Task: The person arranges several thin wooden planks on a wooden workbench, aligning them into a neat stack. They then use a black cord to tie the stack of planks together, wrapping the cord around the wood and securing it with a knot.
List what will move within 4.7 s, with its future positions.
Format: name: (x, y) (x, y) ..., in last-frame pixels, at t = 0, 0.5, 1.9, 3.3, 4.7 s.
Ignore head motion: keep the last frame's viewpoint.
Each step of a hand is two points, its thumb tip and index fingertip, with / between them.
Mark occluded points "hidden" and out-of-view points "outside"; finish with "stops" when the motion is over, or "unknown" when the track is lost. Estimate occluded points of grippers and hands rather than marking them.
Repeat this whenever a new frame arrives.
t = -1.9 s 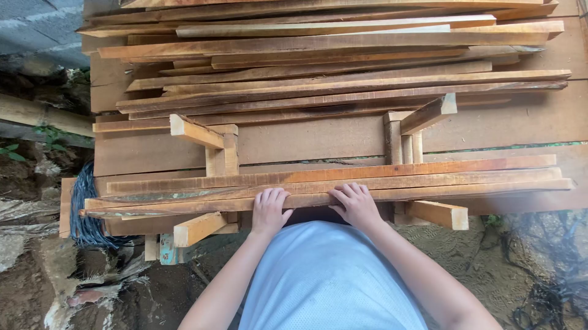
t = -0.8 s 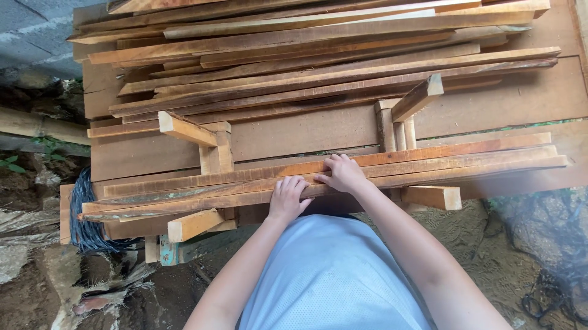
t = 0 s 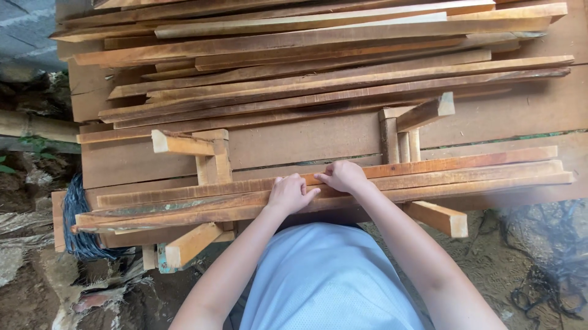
brown wooden plank with dark patch: (296, 115) (296, 115) (297, 110) (316, 190) (314, 195)
long pale-edged wooden plank: (331, 82) (324, 81) (330, 61) stops
reddish-brown plank with pale end: (338, 95) (328, 94) (332, 71) stops
left hand: (316, 192)/(301, 196) (283, 115)/(277, 88) (289, 125)/(287, 111) (297, 199)/(294, 184) (297, 216)/(288, 187)
right hand: (317, 177)/(330, 182) (340, 108)/(345, 78) (335, 115)/(336, 102) (334, 196)/(335, 183) (328, 214)/(335, 185)

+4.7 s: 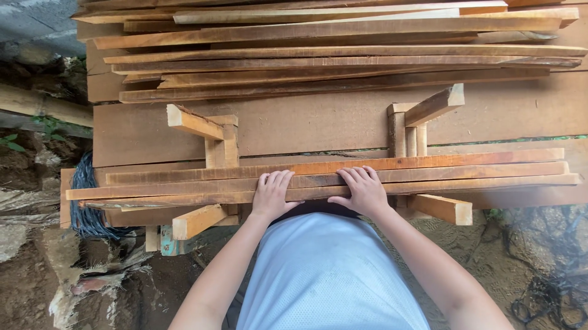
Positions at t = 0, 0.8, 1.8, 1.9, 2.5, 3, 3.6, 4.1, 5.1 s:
long pale-edged wooden plank: (342, 52) (342, 52) (342, 52) (342, 52) (342, 52) (342, 52) (333, 47) (332, 63) (322, 144)
left hand: (300, 202)/(292, 172) (298, 200)/(292, 174) (297, 203)/(295, 174) (297, 201)/(296, 173) (324, 177)/(300, 168) (299, 89)/(295, 72) (298, 68)/(290, 49) (290, 78)/(288, 56) (288, 158)/(285, 142)
right hand: (330, 199)/(338, 171) (336, 200)/(337, 170) (342, 200)/(344, 171) (342, 198)/(343, 169) (331, 157)/(342, 159) (348, 80)/(358, 59) (348, 64)/(360, 54) (352, 73)/(360, 46) (348, 151)/(349, 133)

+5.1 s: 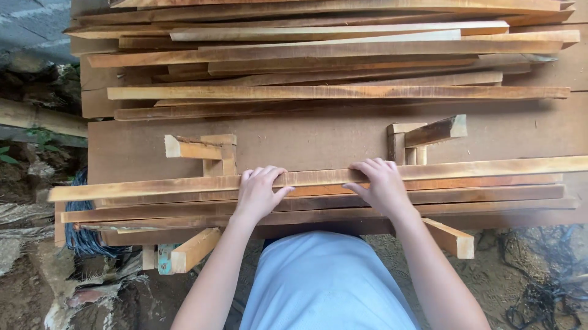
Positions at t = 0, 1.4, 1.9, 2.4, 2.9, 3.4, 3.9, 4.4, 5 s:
long pale-edged wooden plank: (322, 177) (322, 189) (324, 196) (324, 195) (325, 195) (321, 190) stops
reddish-brown plank with pale end: (336, 92) (336, 92) (336, 92) (336, 92) (336, 92) (336, 92) (327, 97) (319, 94) (318, 184)
left hand: (288, 190)/(285, 174) (293, 198)/(290, 186) (298, 199)/(291, 192) (312, 231)/(301, 202) (307, 232)/(302, 201) (306, 174)/(300, 174) (296, 109)/(291, 92) (263, 105)/(263, 86) (282, 194)/(279, 176)
right hand: (348, 186)/(350, 168) (328, 198)/(334, 182) (327, 196)/(333, 190) (316, 195)/(335, 194) (313, 201)/(336, 194) (332, 151)/(338, 145) (364, 105)/(364, 89) (371, 105)/(375, 86) (342, 187)/(349, 173)

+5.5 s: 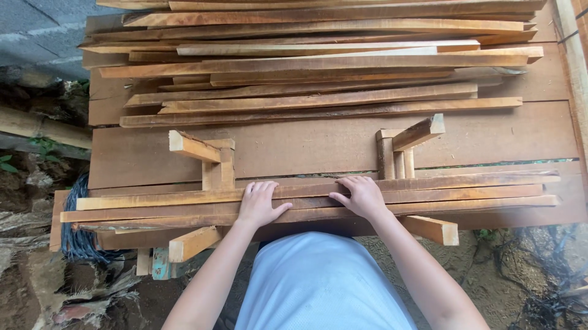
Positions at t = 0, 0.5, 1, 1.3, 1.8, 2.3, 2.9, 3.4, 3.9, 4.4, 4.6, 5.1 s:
left hand: (289, 205)/(277, 185) (294, 204)/(279, 186) (292, 204)/(279, 187) (290, 205)/(278, 187) (290, 202)/(279, 183) (290, 204)/(280, 183) (289, 201)/(283, 185) (288, 208)/(282, 189) (290, 209)/(285, 187) (296, 217)/(284, 187) (299, 227)/(286, 183) (299, 224)/(289, 182)
right hand: (333, 195)/(337, 183) (331, 195)/(339, 182) (330, 195)/(339, 182) (329, 197)/(340, 184) (331, 194)/(342, 181) (331, 196)/(342, 181) (325, 196)/(329, 176) (322, 197)/(330, 184) (317, 198)/(323, 180) (315, 196)/(320, 184) (312, 207)/(319, 184) (316, 198)/(323, 182)

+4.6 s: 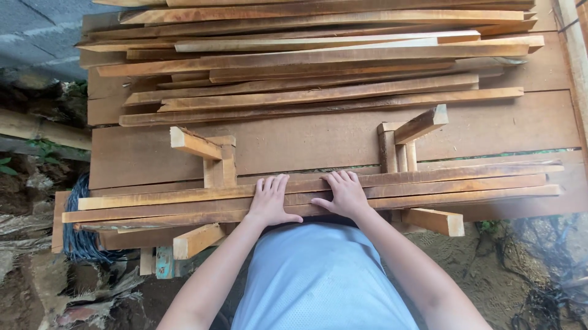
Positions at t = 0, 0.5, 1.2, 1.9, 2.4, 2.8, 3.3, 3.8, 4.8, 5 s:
reddish-brown plank with pale end: (317, 185) (317, 185) (318, 183) (318, 180) (318, 179) (326, 178) (322, 180) (299, 184) (254, 183) (258, 184)
left hand: (301, 222)/(287, 177) (301, 218)/(290, 177) (290, 218)/(287, 179) (320, 177)/(304, 172) (362, 170)/(342, 182) (360, 173)/(341, 175) (341, 184)/(339, 172) (246, 209)/(259, 224) (236, 191)/(242, 202) (235, 192)/(244, 206)
right hand: (314, 201)/(321, 179) (317, 192)/(324, 176) (328, 216)/(325, 174) (361, 209)/(356, 217) (382, 183)/(371, 185) (390, 178)/(375, 183) (375, 192)/(363, 211) (259, 185)/(276, 183) (233, 191)/(255, 186) (234, 191)/(255, 187)

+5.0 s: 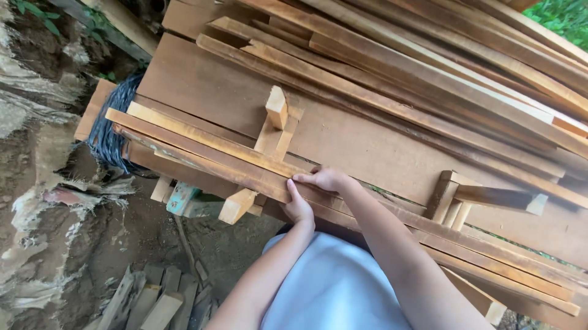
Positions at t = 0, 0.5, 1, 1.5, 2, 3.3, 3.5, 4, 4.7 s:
reddish-brown plank with pale end: (318, 180) (357, 203) (373, 209) (374, 211) (392, 216) (432, 236) (447, 248) (465, 253) (472, 257)
left hand: (292, 177)/(289, 191) (307, 198)/(300, 220) (366, 242)/(383, 201) (368, 243)/(382, 203) (438, 245)/(432, 221) (575, 280)/(555, 254) (573, 278)/(552, 256) (540, 267)/(521, 262) (554, 272)/(524, 270)
right hand: (296, 178)/(309, 179) (360, 220)/(375, 199) (384, 225)/(402, 209) (412, 226)/(422, 210) (480, 262)/(501, 248) (569, 286)/outside (567, 274)/(565, 267) (581, 279)/(564, 271) (577, 284)/(565, 281)

